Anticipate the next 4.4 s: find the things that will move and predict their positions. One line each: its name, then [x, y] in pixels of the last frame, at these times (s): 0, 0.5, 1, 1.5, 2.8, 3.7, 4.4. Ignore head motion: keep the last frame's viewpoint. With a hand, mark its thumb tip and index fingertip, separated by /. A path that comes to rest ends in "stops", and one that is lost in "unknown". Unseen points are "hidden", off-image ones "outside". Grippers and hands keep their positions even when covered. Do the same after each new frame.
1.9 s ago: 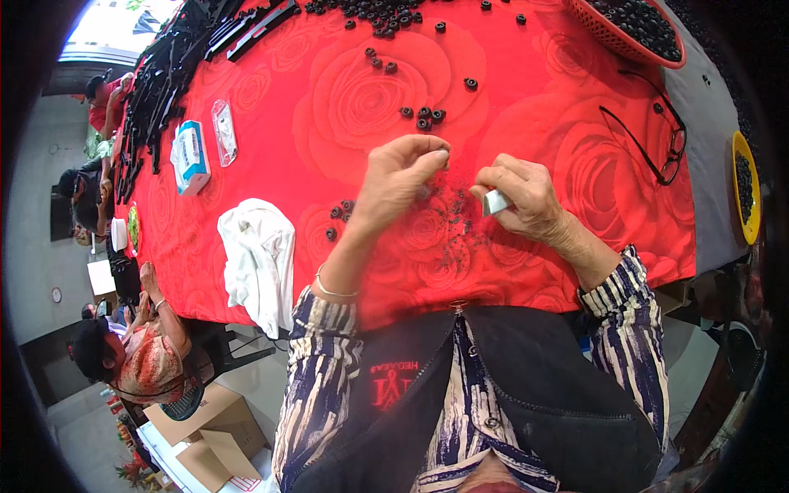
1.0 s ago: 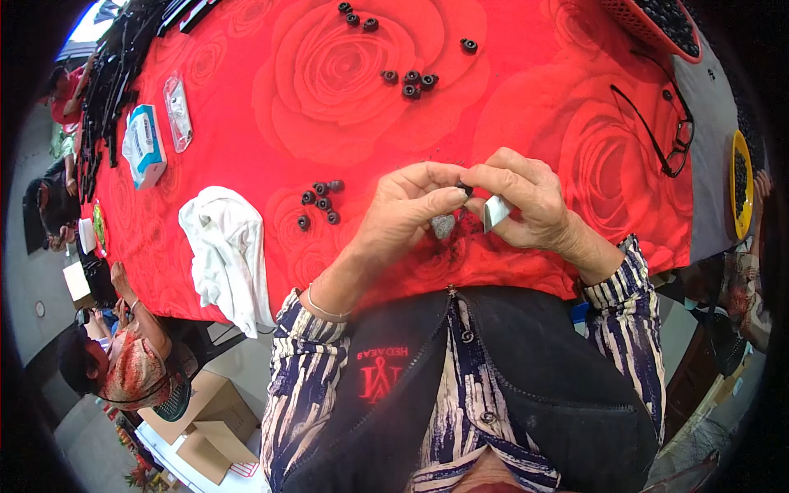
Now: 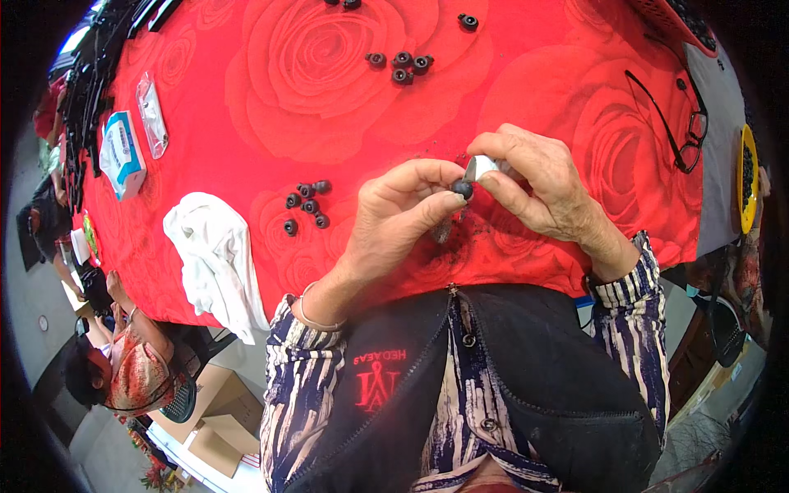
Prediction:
small metal trimming knife: [481, 168] [479, 172] [482, 179] [501, 178] [487, 163] [478, 169] [486, 201]
small black plastic knob: [462, 189] [464, 191] [468, 196] [448, 177] [458, 180] [460, 183] [473, 184]
left hand: [455, 197]/[462, 175] [455, 196]/[464, 179] [451, 198]/[465, 183] [430, 177]/[448, 160] [451, 189]/[454, 168] [449, 187]/[451, 169] [453, 180]/[461, 163]
right hand: [484, 177]/[481, 154] [483, 183]/[483, 162] [487, 190]/[484, 171] [495, 196]/[492, 167] [486, 182]/[484, 159] [479, 181]/[480, 162] [484, 202]/[475, 169]

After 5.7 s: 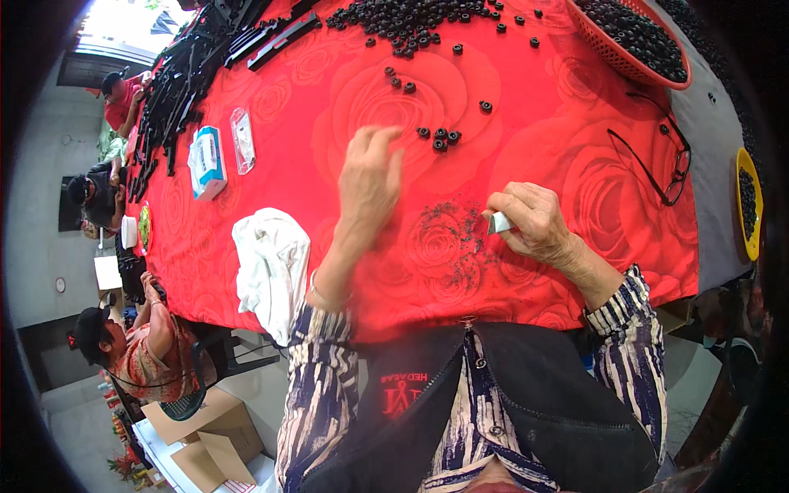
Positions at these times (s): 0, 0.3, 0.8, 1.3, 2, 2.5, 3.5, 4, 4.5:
small metal trimming knife: [498, 223] [497, 219] [503, 219] [500, 245] [510, 210] [493, 212] [491, 215] [498, 205] [493, 209]
small black plastic knob: [423, 132] [427, 131] [479, 217] [484, 225] [477, 225] [480, 225] [480, 225] [468, 213] [478, 220]
left hand: [402, 154]/[395, 133] [426, 139]/[428, 123] [468, 200]/[473, 201] [474, 222]/[484, 219] [472, 227]/[484, 222] [473, 231]/[481, 221] [472, 229]/[481, 222] [463, 218]/[471, 207] [471, 225]/[479, 215]
right hand: [489, 217]/[496, 208] [495, 216]/[496, 205] [491, 225]/[489, 200] [486, 240]/[483, 213] [498, 228]/[497, 203] [496, 222]/[493, 206] [494, 226]/[492, 211] [499, 217]/[497, 198] [495, 219]/[494, 203]

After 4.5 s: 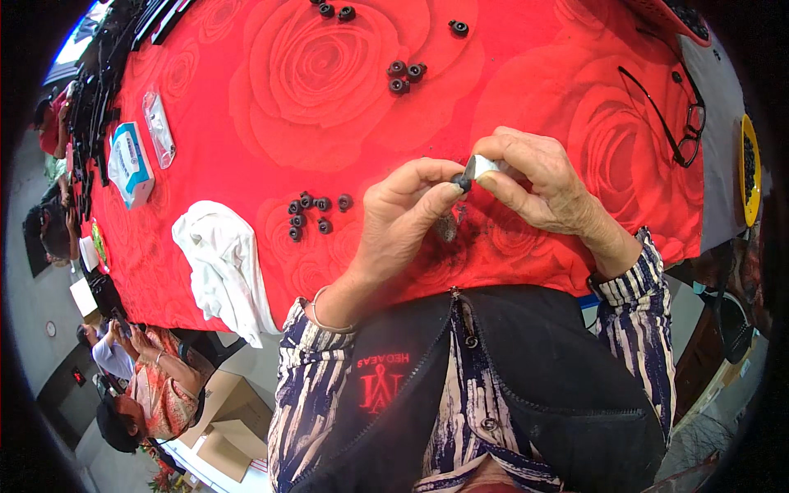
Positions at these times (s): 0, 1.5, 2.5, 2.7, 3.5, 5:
small metal trimming knife: [481, 166] [510, 196] [486, 169] [484, 168] [483, 167] [505, 220]
small black plastic knob: [461, 182] [475, 190] [468, 186] [466, 186] [464, 185] [479, 186]
left hand: [453, 189]/[460, 172] [460, 193]/[473, 177] [455, 191]/[466, 175] [454, 191]/[465, 176] [451, 188]/[462, 174] [458, 181]/[477, 181]
right hand: [484, 180]/[481, 158] [496, 202]/[489, 176] [489, 181]/[483, 160] [490, 181]/[483, 161] [489, 179]/[482, 161] [478, 203]/[480, 177]

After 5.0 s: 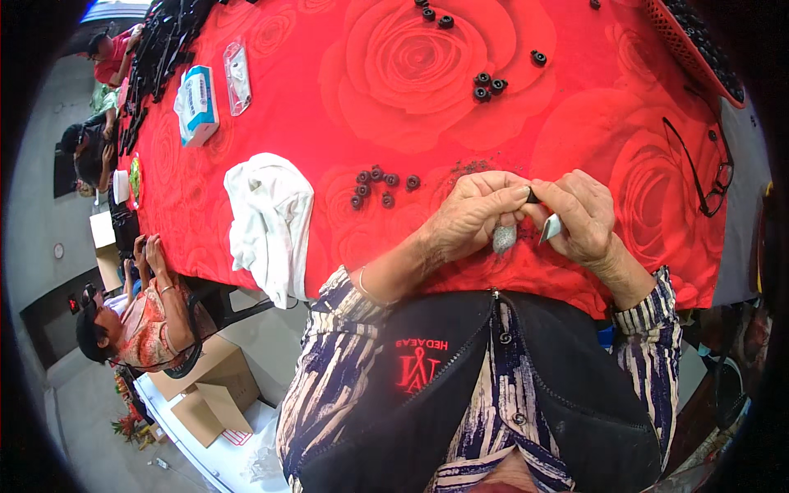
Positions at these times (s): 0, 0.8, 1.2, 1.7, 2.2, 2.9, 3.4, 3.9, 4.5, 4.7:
small metal trimming knife: [551, 227] [550, 202] [523, 189] [525, 200] [536, 177] [526, 178] [549, 158] [544, 204] [557, 218] [554, 218]
small black plastic knob: [533, 195] [512, 202] [511, 199] [498, 191] [417, 168] hidden hidden hidden hidden hidden
small black plastic knob: [482, 94] [482, 94] [482, 94] [482, 94] [482, 94] [478, 91] [520, 142] [530, 183] [536, 220] [536, 216]
left hand: [515, 188]/[530, 193] [500, 202]/[515, 194] [498, 200]/[512, 191] [491, 190]/[503, 182] [418, 173]/[414, 166] [481, 97]/[474, 80] [510, 148]/[514, 135] [515, 183]/[527, 174] [522, 208]/[532, 215] [519, 202]/[531, 210]
right hand: [530, 209]/[537, 184] [533, 217]/[536, 190] [528, 201]/[522, 179] [532, 207]/[526, 191] [539, 189]/[537, 174] [530, 190]/[529, 172] [547, 173]/[544, 156] [533, 206]/[546, 181] [524, 233]/[532, 207] [524, 228]/[533, 203]

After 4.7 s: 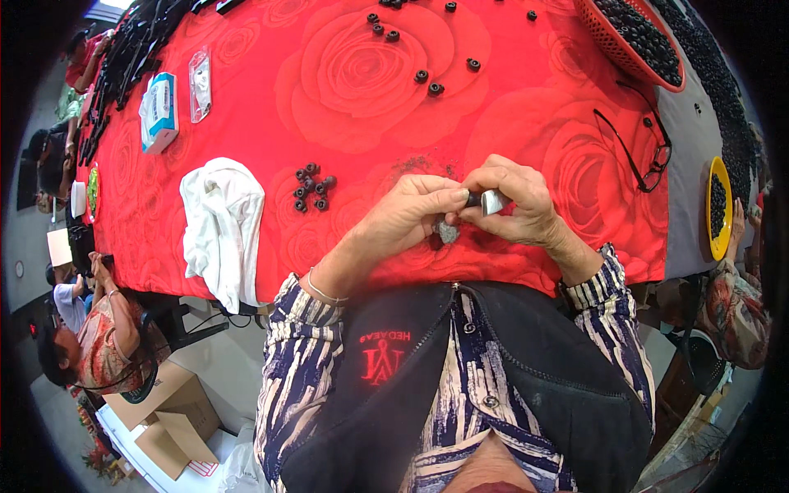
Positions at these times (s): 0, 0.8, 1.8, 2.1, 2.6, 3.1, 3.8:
small metal trimming knife: [492, 202] [507, 209] [485, 168] [475, 174] [474, 179] [471, 180] [485, 169]
small black plastic knob: [473, 200] [472, 208] [459, 182] [462, 183] [465, 186] [461, 186] [457, 176]
left hand: [457, 191]/[469, 198] [460, 206]/[472, 209] [449, 185]/[463, 178] [451, 187]/[464, 180] [449, 189]/[464, 182] [447, 189]/[461, 184] [441, 179]/[458, 175]
right hand: [464, 215]/[471, 190] [471, 221]/[468, 200] [490, 171]/[480, 167] [480, 181]/[475, 170] [478, 185]/[474, 176] [476, 188]/[472, 177] [484, 178]/[480, 169]

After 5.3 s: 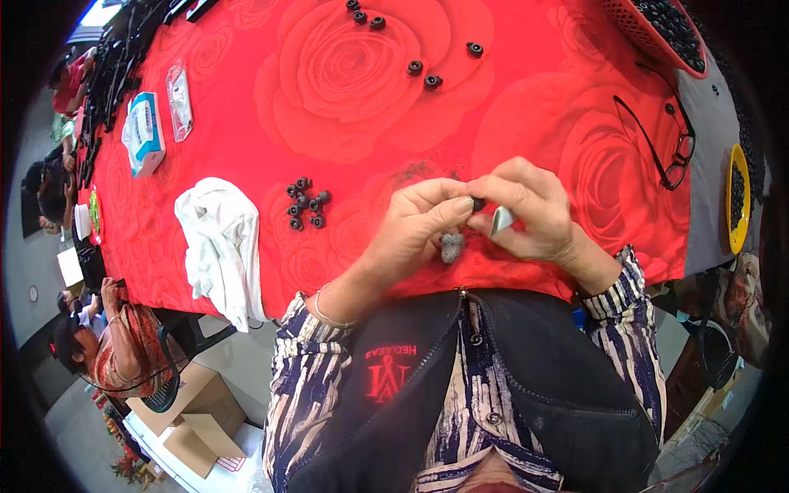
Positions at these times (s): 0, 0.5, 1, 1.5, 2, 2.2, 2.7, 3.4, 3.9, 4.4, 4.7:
small metal trimming knife: [501, 221] [510, 238] [505, 239] [488, 173] [481, 184] [482, 186] [501, 183] [507, 228] [498, 201] [494, 187] [497, 188]
small black plastic knob: [476, 202] [476, 197] [475, 196] [465, 192] [470, 200] [470, 201] [453, 186] [478, 189] [305, 178] hidden hidden
left hand: [452, 197]/[471, 189] [457, 192]/[478, 190] [461, 191]/[474, 186] [451, 186]/[467, 180] [455, 192]/[470, 193] [455, 192]/[469, 194] [439, 180]/[455, 178] [461, 182]/[476, 191] [303, 189]/[294, 181] [437, 75]/[414, 67] [432, 94]/[417, 85]
right hand: [480, 213]/[479, 182] [474, 215]/[485, 192] [476, 212]/[490, 200] [492, 186]/[486, 165] [487, 194]/[481, 178] [487, 196]/[482, 180] [491, 215]/[487, 187] [476, 200]/[488, 188] [476, 184]/[490, 180] [478, 175]/[490, 168] [479, 177]/[489, 168]

